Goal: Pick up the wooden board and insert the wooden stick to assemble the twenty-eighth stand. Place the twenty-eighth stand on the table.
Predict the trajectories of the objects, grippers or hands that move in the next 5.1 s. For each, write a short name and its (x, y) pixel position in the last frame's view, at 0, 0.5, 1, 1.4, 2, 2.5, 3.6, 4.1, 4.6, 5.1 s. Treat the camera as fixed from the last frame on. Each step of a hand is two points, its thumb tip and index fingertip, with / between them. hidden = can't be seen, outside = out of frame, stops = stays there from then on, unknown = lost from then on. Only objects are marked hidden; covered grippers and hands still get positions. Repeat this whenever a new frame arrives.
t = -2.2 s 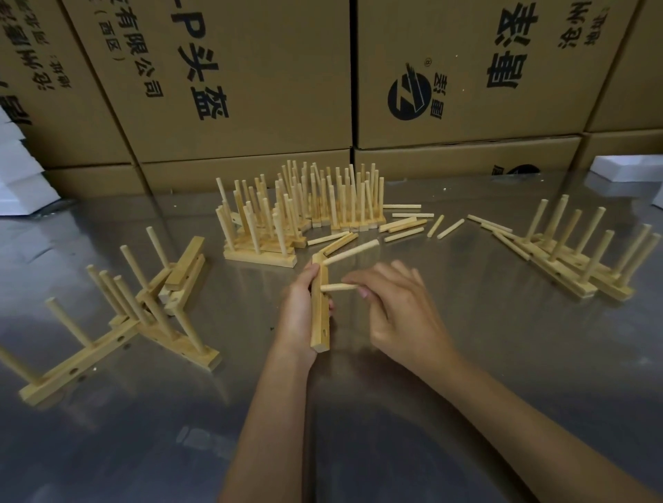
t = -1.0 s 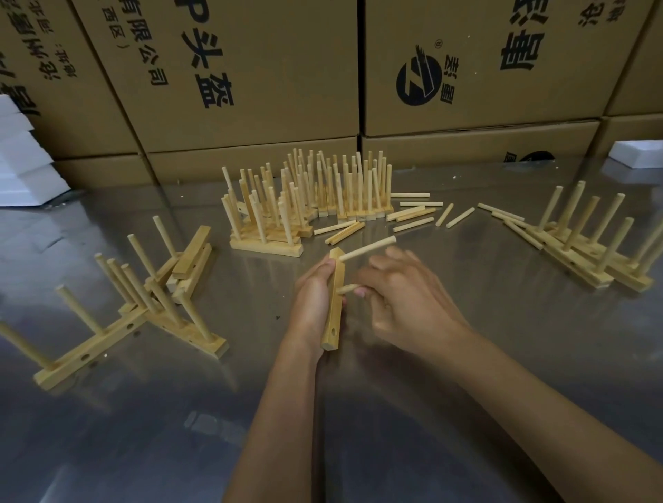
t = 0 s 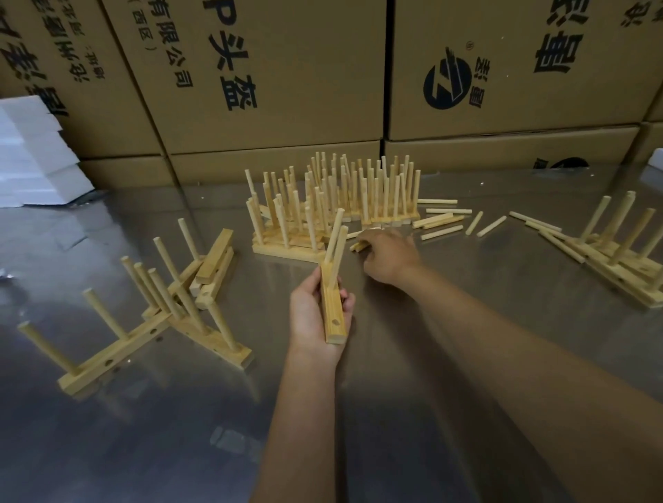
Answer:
wooden stand base with end dowel: (333, 304) (334, 303) (335, 301) (341, 300) (343, 302) (332, 294) (328, 223) hidden hidden hidden
wooden board with holes: (214, 255) (214, 255) (214, 255) (214, 255) (214, 255) (214, 255) (214, 255) (211, 257) (300, 243) (323, 289)
wooden dowel stick: (338, 255) (341, 255) (349, 256) (372, 270) (373, 274) (352, 263) hidden hidden hidden hidden
wooden dowel stick: (362, 247) (381, 260) (373, 302) (361, 326) (364, 332) (380, 292) hidden hidden hidden hidden
left hand: (325, 269)/(339, 266) (327, 269)/(341, 266) (326, 269)/(342, 269) (337, 262)/(351, 272) (333, 266)/(341, 269) (307, 275)/(306, 262) (290, 294)/(261, 273) unknown
right hand: (367, 255)/(356, 236) (390, 266)/(380, 253) (378, 301)/(370, 298) (373, 324)/(361, 321) (377, 323)/(368, 333) (347, 325)/(374, 342) (307, 240)/(305, 239) (203, 282)/(211, 273) (331, 256)/(321, 249) (397, 273)/(388, 258)

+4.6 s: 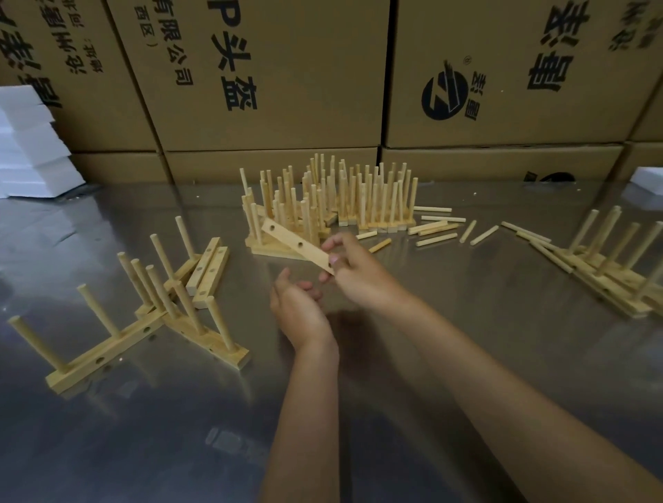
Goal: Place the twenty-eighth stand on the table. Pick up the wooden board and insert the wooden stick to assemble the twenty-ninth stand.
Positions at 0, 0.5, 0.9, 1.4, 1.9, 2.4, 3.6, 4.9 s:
wooden board with holes: (298, 245) (321, 291) (328, 290) (350, 292) (367, 310) (370, 317) (321, 295) (353, 299)
wooden dowel stick: (379, 246) (379, 246) (371, 259) (411, 274) (430, 280) (429, 287) (325, 230) (405, 262)
wooden dowel stick: (364, 235) (364, 235) (364, 235) (364, 235) (364, 235) (364, 235) (355, 251) (381, 298)
left hand: (285, 279)/(290, 269) (308, 262)/(294, 249) (319, 260)/(306, 246) (354, 267)/(363, 251) (383, 286)/(396, 265) (388, 294)/(399, 270) (315, 267)/(323, 259) (365, 271)/(370, 249)
right hand: (329, 259)/(320, 251) (393, 278)/(384, 263) (377, 257)/(374, 254) (409, 277)/(405, 271) (413, 278)/(402, 267) (422, 286)/(413, 288) (367, 251)/(366, 245) (390, 304)/(374, 291)

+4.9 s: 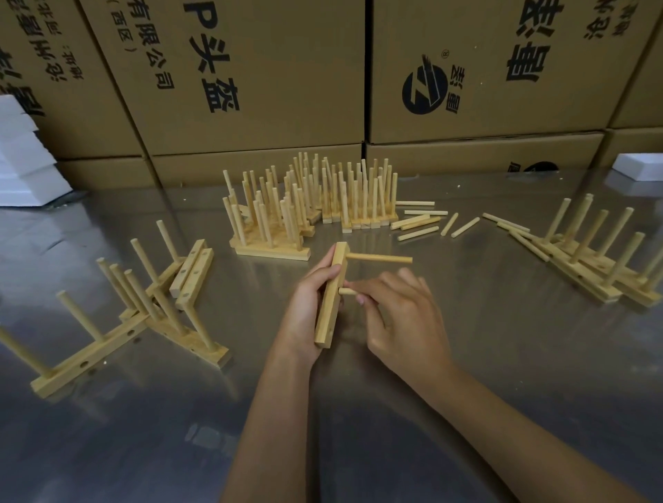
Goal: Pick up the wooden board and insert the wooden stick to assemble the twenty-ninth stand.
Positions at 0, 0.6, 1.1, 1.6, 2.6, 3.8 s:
wooden board with holes: (331, 295) (336, 296) (311, 292) (308, 291) (326, 291) (324, 287)
wooden dowel stick: (379, 257) (385, 260) (318, 230) (318, 228) (364, 249) (287, 247)
wooden dowel stick: (352, 292) (353, 295) (325, 250) (324, 252) (365, 282) (324, 256)
wooden dowel stick: (418, 233) (418, 233) (418, 233) (400, 250) (341, 326) (360, 270)
left hand: (342, 267)/(347, 245) (345, 269)/(353, 247) (306, 266)/(319, 259) (304, 267)/(315, 259) (325, 263)/(330, 246) (304, 290)/(259, 260)
right hand: (366, 298)/(351, 286) (367, 298)/(349, 294) (428, 261)/(415, 234) (415, 248)/(408, 248) (353, 325)/(340, 325) (349, 297)/(356, 303)

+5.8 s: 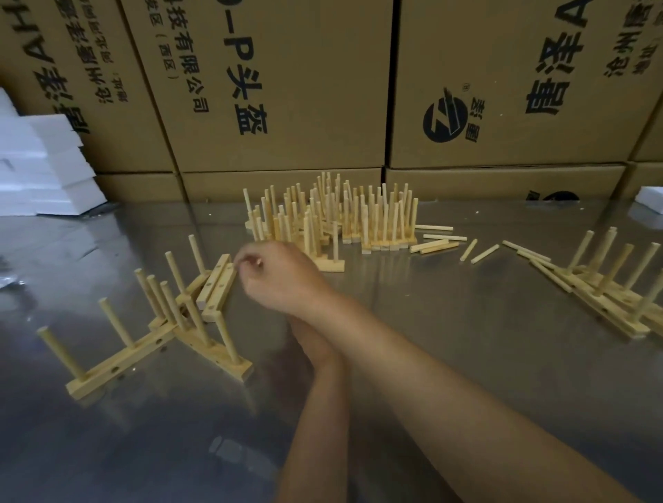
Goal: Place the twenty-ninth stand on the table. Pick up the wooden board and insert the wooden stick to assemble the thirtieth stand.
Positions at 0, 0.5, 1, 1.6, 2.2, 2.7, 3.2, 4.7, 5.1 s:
wooden board with holes: (221, 289) (242, 278) (356, 301) (357, 311) (397, 341) (405, 348) (396, 335) (401, 340) (410, 349)
wooden dowel stick: (485, 253) (485, 253) (485, 253) (478, 270) (458, 327) (463, 331) (453, 314) (474, 313) (461, 325)
right hand: (246, 267)/(231, 267) (248, 297)/(249, 288) (369, 310)/(373, 306) (487, 272)/(476, 275) (454, 329)/(447, 318) (459, 333)/(452, 330) (457, 316)/(449, 321) (476, 313)/(487, 317) (469, 329)/(460, 332)

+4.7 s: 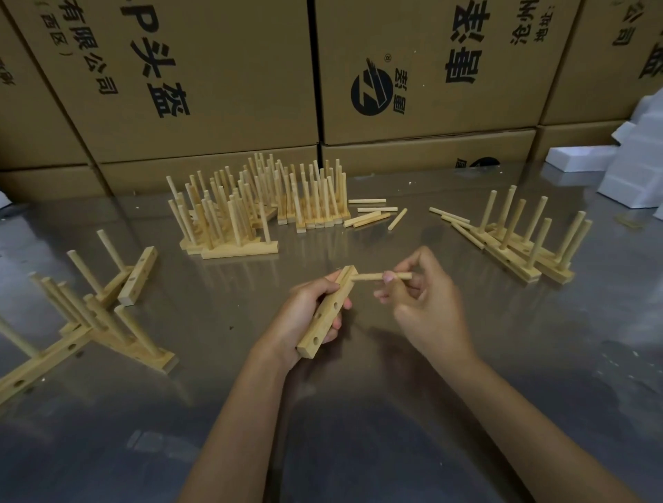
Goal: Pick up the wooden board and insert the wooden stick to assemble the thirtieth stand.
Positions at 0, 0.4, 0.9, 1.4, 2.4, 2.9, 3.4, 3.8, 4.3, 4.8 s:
wooden board with holes: (327, 311) (334, 318) (328, 319) (299, 290) (295, 294) (308, 296) (316, 297) (316, 299) (275, 290) (275, 290)
wooden dowel stick: (381, 276) (374, 289) (371, 294) (319, 252) (331, 247) (354, 250) (364, 258) (362, 264) (277, 235) (278, 235)
wooden dowel stick: (397, 219) (397, 219) (397, 219) (397, 219) (355, 288) (339, 292) (345, 293) (346, 295) (291, 255) (294, 256)
left hand: (337, 286)/(354, 271) (350, 287)/(364, 275) (346, 291)/(358, 276) (293, 267)/(291, 253) (296, 274)/(307, 259) (312, 273)/(327, 257) (320, 273)/(331, 256) (319, 274)/(330, 255) (266, 269)/(273, 257) (267, 269)/(273, 260)
right hand: (387, 276)/(395, 278) (383, 291)/(377, 296) (384, 299)/(371, 301) (397, 243)/(395, 214) (381, 300)/(369, 295) (361, 291)/(344, 286) (355, 294)/(341, 288) (352, 296)/(341, 296) (380, 251)/(384, 223) (373, 234)/(371, 216)

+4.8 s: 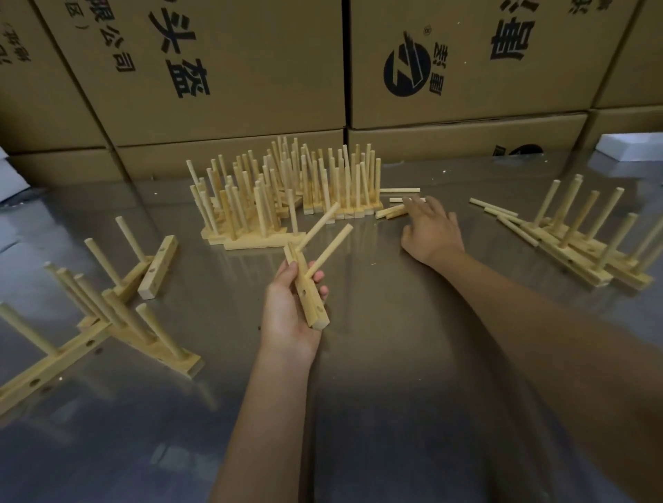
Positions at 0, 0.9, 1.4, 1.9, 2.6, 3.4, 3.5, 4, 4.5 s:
wooden board with holes: (307, 287) (339, 281) (342, 289) (340, 289) (336, 289) (333, 289) (332, 288) (349, 291) (356, 292)
wooden dowel stick: (318, 226) (373, 220) (373, 231) (365, 227) (352, 228) (349, 227) (349, 227) (389, 239) (407, 250)
wooden dowel stick: (329, 250) (375, 257) (379, 266) (372, 258) (362, 255) (357, 254) (358, 254) (392, 273) (402, 287)
wooden dowel stick: (398, 213) (377, 308) (365, 326) (369, 302) (381, 303) (378, 302) (379, 301) (372, 330) (370, 334)
left hand: (298, 263)/(305, 253) (337, 255)/(345, 240) (341, 263)/(349, 246) (337, 266)/(343, 252) (329, 267)/(344, 258) (329, 269)/(338, 259) (327, 268)/(336, 260) (347, 266)/(349, 245) (358, 270)/(365, 248)
right hand: (410, 227)/(406, 207) (369, 317)/(356, 304) (388, 339)/(378, 336) (374, 305)/(370, 302) (374, 297)/(373, 301) (368, 299)/(370, 304) (366, 298)/(368, 300) (378, 327)/(365, 334) (379, 324)/(375, 344)

